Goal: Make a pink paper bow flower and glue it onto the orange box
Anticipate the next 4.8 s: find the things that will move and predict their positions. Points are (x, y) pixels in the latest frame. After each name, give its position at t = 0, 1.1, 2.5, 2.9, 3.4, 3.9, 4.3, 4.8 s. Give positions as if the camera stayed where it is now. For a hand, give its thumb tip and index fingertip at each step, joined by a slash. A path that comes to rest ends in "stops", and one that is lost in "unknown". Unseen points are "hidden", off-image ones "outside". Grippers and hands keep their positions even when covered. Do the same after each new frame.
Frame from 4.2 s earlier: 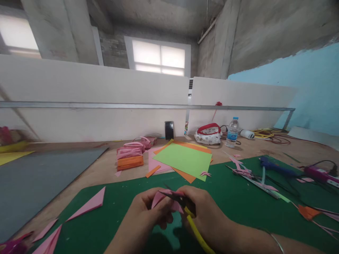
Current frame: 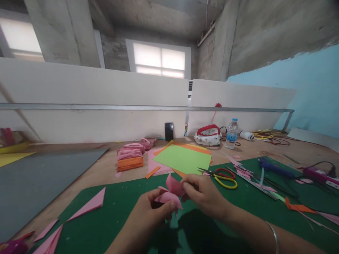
pink paper flower cutout: (171, 193) (173, 201) (172, 200) (170, 201) (168, 198) (161, 190) (167, 196) (168, 191)
left hand: (179, 202)/(177, 205) (178, 201)/(173, 215) (176, 198)/(173, 199) (178, 201)/(173, 197) (174, 203)/(169, 192) (167, 197)/(167, 189) (174, 198)/(172, 195) (172, 192)/(167, 185)
right hand: (183, 189)/(181, 195) (180, 200)/(179, 204) (179, 194)/(176, 197) (179, 200)/(175, 201) (188, 187)/(184, 183) (219, 176)/(209, 168) (174, 200)/(178, 205) (175, 198)/(180, 202)

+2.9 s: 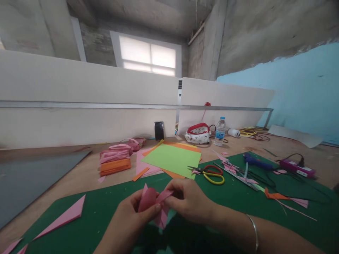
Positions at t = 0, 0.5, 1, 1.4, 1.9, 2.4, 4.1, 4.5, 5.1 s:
scissors with yellow and red handles: (207, 173) (207, 173) (207, 173) (207, 173) (207, 173) (207, 173) (206, 173) (206, 171) (178, 179)
pink paper flower cutout: (157, 202) (155, 199) (147, 192) (154, 197) (156, 193) (158, 192) (150, 190) (141, 184) (145, 184)
left hand: (165, 201)/(161, 198) (161, 204)/(157, 193) (154, 199)/(154, 191) (161, 199)/(160, 196) (159, 193)/(154, 186) (159, 198)/(152, 187) (153, 189)/(144, 175) (142, 186)/(135, 173) (145, 187)/(140, 174)
right hand: (166, 201)/(163, 202) (177, 186)/(172, 182) (208, 173)/(199, 165) (161, 201)/(165, 206) (163, 198)/(168, 202) (166, 191)/(167, 202) (203, 166)/(203, 164) (212, 168)/(208, 164) (161, 197)/(164, 175)

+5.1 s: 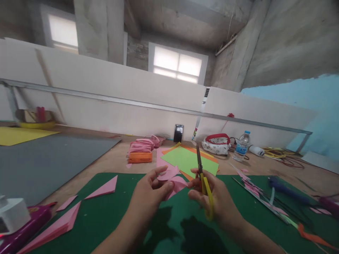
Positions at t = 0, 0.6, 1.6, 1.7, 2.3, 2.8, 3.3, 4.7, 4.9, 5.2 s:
scissors with yellow and red handles: (204, 182) (202, 186) (204, 189) (200, 198) (190, 206) stops
pink paper flower cutout: (172, 179) (179, 189) (170, 177) (163, 171) (168, 175) (169, 175) stops
left hand: (173, 182)/(167, 168) (180, 190)/(175, 177) (173, 182)/(166, 169) (168, 176)/(159, 165) (171, 178)/(163, 167) (174, 179)/(165, 169) (173, 179)/(166, 169) (172, 178)/(164, 170) (171, 179)/(164, 170) (174, 181)/(166, 171)
right hand: (188, 194)/(190, 176) (186, 188)/(188, 180) (189, 194)/(189, 183) (187, 207)/(187, 198) (179, 210)/(180, 214) (174, 213)/(178, 213) (175, 213)/(182, 216) (177, 213)/(185, 217) (178, 213)/(185, 217) (179, 211)/(184, 213)

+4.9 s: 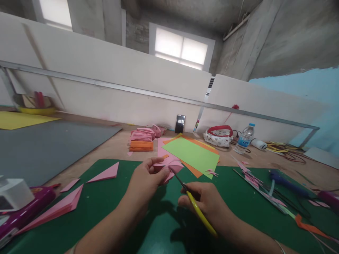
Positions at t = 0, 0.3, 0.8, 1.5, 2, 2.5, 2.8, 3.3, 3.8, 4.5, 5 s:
pink paper flower cutout: (170, 166) (170, 165) (175, 168) (176, 166) stops
left hand: (172, 167)/(165, 159) (175, 170)/(167, 160) (179, 170)/(171, 161) (180, 171)/(174, 157) (180, 170)/(172, 155) stops
right hand: (178, 199)/(185, 203) (179, 198)/(184, 200) (178, 199)/(185, 201) (178, 195)/(188, 205) stops

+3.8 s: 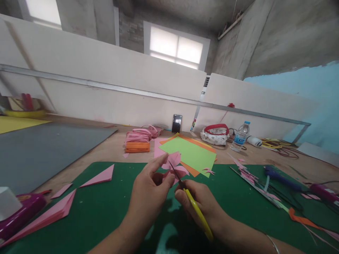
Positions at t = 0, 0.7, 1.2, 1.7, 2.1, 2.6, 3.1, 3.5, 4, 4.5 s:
pink paper flower cutout: (174, 165) (173, 166) (173, 165) (173, 167) (172, 168) (171, 166) (166, 159) (168, 161) stops
left hand: (176, 172)/(168, 155) (176, 172)/(168, 155) (175, 171)/(168, 156) (174, 174)/(168, 157) (175, 175)/(167, 157) (174, 172)/(165, 156) (171, 167)/(158, 152) (173, 168)/(161, 152) stops
right hand: (174, 193)/(180, 201) (173, 193)/(182, 201) (174, 193)/(183, 201) (173, 194)/(182, 200) (173, 194)/(180, 200) (174, 196)/(178, 196) (173, 201)/(176, 197) (173, 201)/(176, 197) (174, 200)/(178, 200) (172, 204)/(180, 202)

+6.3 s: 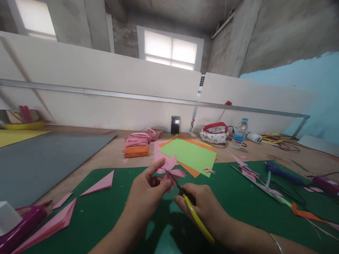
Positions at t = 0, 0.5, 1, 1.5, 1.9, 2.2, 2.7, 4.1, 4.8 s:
pink paper flower cutout: (169, 170) (161, 163) (161, 163) (162, 164) (164, 164) stops
left hand: (175, 177)/(164, 160) (166, 167)/(153, 154) (166, 169)/(152, 155) (166, 169)/(156, 158) (167, 170)/(156, 159) (167, 169)/(157, 159) (168, 170)/(158, 158) (171, 171)/(159, 159) (171, 172)/(158, 159)
right hand: (177, 199)/(185, 206) (177, 203)/(179, 201) (174, 207)/(181, 205) (174, 205)/(182, 205) (174, 203)/(181, 204) (174, 203)/(183, 205) (174, 204)/(186, 205) (174, 206)/(187, 202) (177, 201)/(188, 200)

